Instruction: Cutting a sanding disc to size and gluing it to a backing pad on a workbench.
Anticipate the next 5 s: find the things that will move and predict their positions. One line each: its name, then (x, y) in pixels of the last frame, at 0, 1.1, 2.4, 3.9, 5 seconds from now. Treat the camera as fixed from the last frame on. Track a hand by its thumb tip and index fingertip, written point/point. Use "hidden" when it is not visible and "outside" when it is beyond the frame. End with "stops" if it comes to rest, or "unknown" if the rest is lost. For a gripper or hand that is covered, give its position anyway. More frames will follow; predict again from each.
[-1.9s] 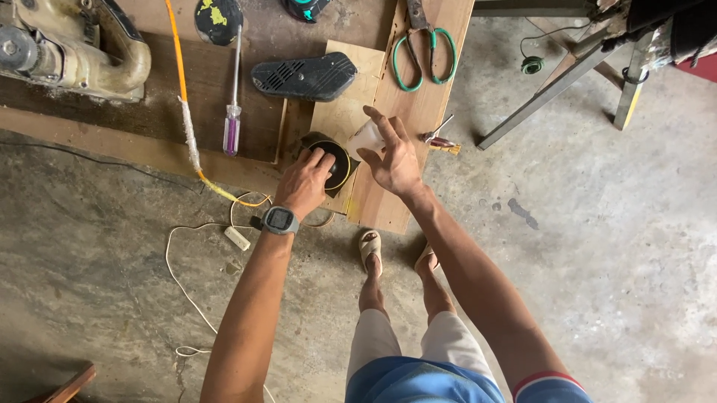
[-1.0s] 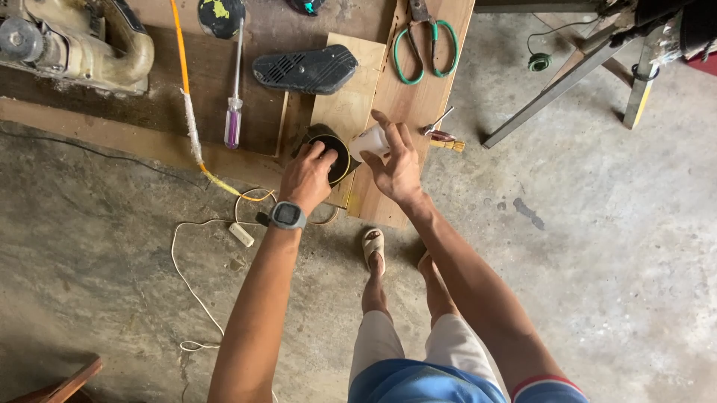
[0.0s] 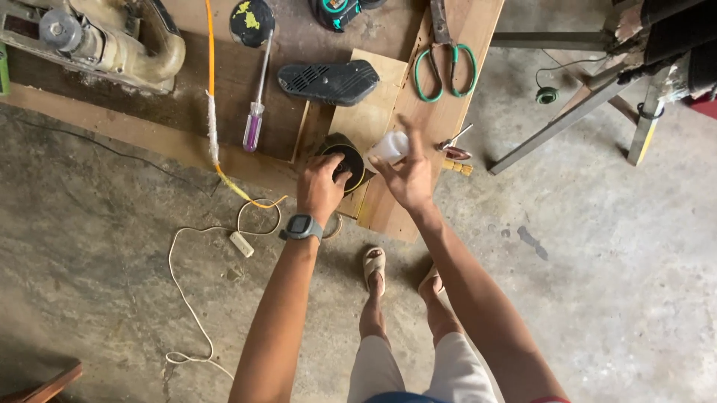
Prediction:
white plastic glue bottle: (389, 149) (394, 166) (399, 174) (397, 181) (397, 190)
left hand: (349, 173)/(342, 155) (348, 184)/(358, 168) (355, 187)/(358, 169) (355, 180)/(357, 164) (348, 177)/(354, 162)
right hand: (369, 157)/(395, 117) (379, 166)/(415, 146) (379, 173)/(417, 157) (383, 178)/(421, 169) (384, 186)/(418, 183)

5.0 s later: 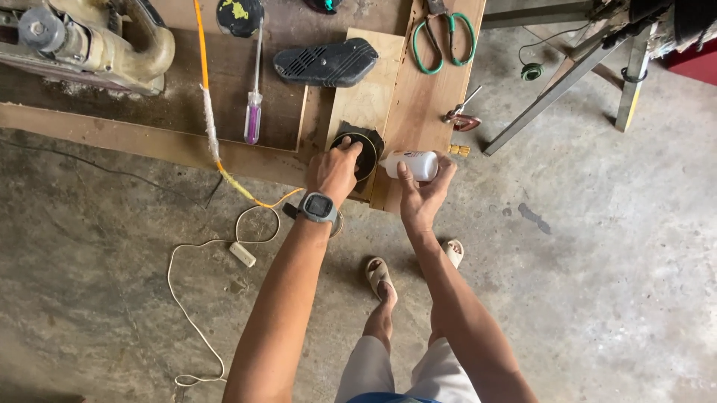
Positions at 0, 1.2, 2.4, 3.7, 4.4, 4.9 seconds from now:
white plastic glue bottle: (411, 166) (404, 165) (404, 150) (402, 152) (399, 158) (404, 165)
left hand: (354, 165)/(358, 150) (363, 158)/(347, 150) (350, 181)/(359, 169) stops
right hand: (397, 163)/(432, 156) (390, 163)/(425, 154) (387, 149)/(422, 128) (383, 156)/(415, 131) (382, 164)/(413, 141) (385, 169)/(415, 148)

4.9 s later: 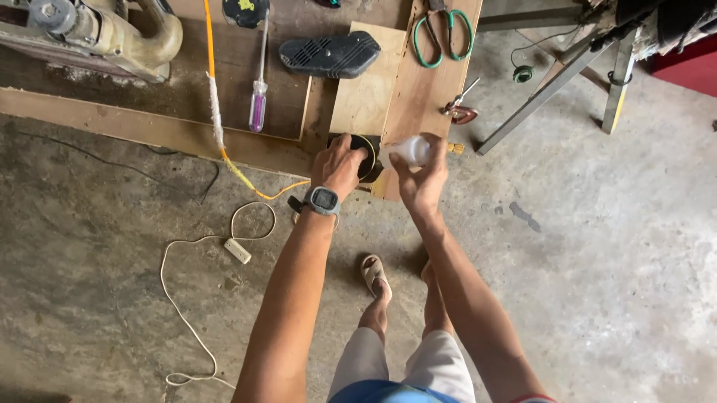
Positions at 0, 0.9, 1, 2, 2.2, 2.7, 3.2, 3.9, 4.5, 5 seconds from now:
black and yellow backing pad with sandpaper: (354, 157) (357, 158) (356, 156) (358, 159) (355, 157) (350, 151) (319, 106) (274, 52) outside outside
white plastic glue bottle: (407, 152) (390, 133) (393, 124) (405, 124) (418, 119) (396, 66) (390, 60) stops
left hand: (353, 166)/(364, 158) (354, 166)/(365, 156) (354, 166)/(365, 156) (358, 166)/(356, 149) (357, 164)/(352, 151) (355, 163)/(333, 119) (342, 119)/(290, 100) (258, 47)/(243, 77) outside outside
right hand: (388, 156)/(417, 136) (375, 138)/(402, 110) (374, 138)/(400, 107) (399, 119)/(421, 109) (427, 125)/(423, 119) (378, 86)/(408, 52) (381, 81)/(383, 66) (267, 58)/(273, 31) outside outside

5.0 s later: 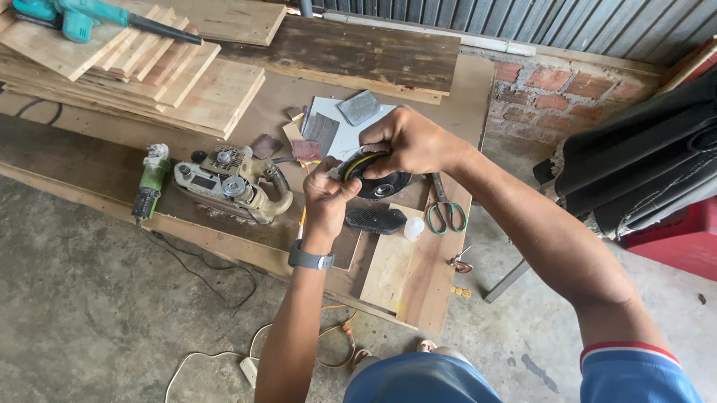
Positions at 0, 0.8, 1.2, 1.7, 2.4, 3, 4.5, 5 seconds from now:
black and yellow backing pad with sandpaper: (376, 175) (365, 178) (375, 177) (371, 170) (364, 176) (371, 166) (385, 143) (383, 143)
left hand: (359, 178)/(349, 172) (345, 187)/(344, 186) (362, 183)/(355, 176) (367, 166)/(357, 173) (361, 170)/(344, 158) (374, 167)/(359, 158) (374, 139)/(365, 146) (358, 137)/(356, 139)
right hand: (372, 176)/(359, 159) (349, 185)/(359, 172) (363, 177)/(373, 172) (376, 155)/(372, 158) (374, 174)/(356, 179) (380, 170)/(369, 167) (390, 153)/(387, 145) (388, 158)/(390, 149)

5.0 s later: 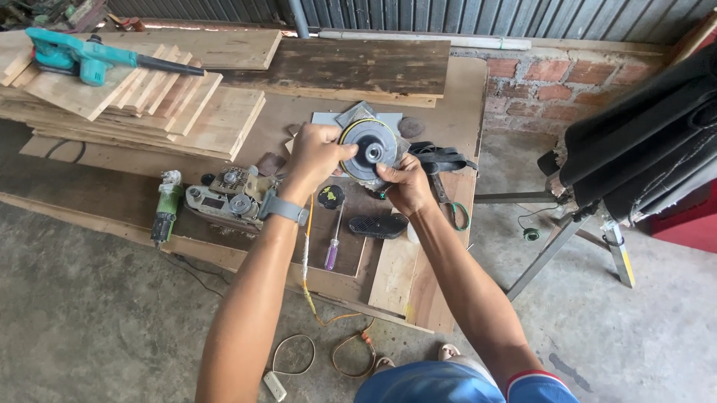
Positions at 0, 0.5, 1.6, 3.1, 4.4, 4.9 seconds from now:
black and yellow backing pad with sandpaper: (369, 150) (354, 176) (394, 285) stops
left hand: (345, 146)/(344, 149) (348, 175)/(343, 172) (397, 290)/(386, 277) (381, 295)/(386, 286) (391, 295)/(385, 288) (384, 302)/(383, 285)
right hand: (373, 163)/(375, 154) (356, 183)/(360, 183) (399, 279)/(399, 258) (399, 312)/(413, 298) (403, 330)/(406, 302) (397, 294)/(402, 292)

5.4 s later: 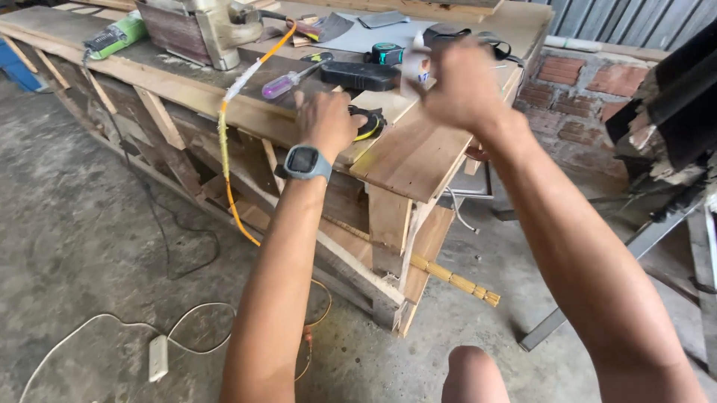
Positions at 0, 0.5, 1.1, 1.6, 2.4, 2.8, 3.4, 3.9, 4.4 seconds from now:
black and yellow backing pad with sandpaper: (358, 122) (420, 122) (441, 135) (434, 136) (440, 132) (438, 135) (442, 134) (440, 135) (437, 131)
red C-clamp: (476, 153) (484, 141) (496, 128) (484, 132) (489, 125) (492, 138) (490, 128) (478, 128) (486, 115)
left hand: (367, 120)/(347, 118) (424, 112)/(404, 112) (432, 130)/(454, 118) (429, 126)/(429, 118) (438, 134)/(437, 123) (439, 135)/(435, 117) (444, 126)/(435, 128) (438, 122)/(436, 119) (467, 68)/(505, 43)
right hand: (402, 89)/(398, 74) (451, 54)/(460, 90) (467, 87)/(477, 91) (471, 72)/(484, 89) (457, 76)/(452, 84) (462, 83)/(446, 86) (492, 77)/(498, 86) (491, 102)/(480, 113) (484, 108)/(471, 108)

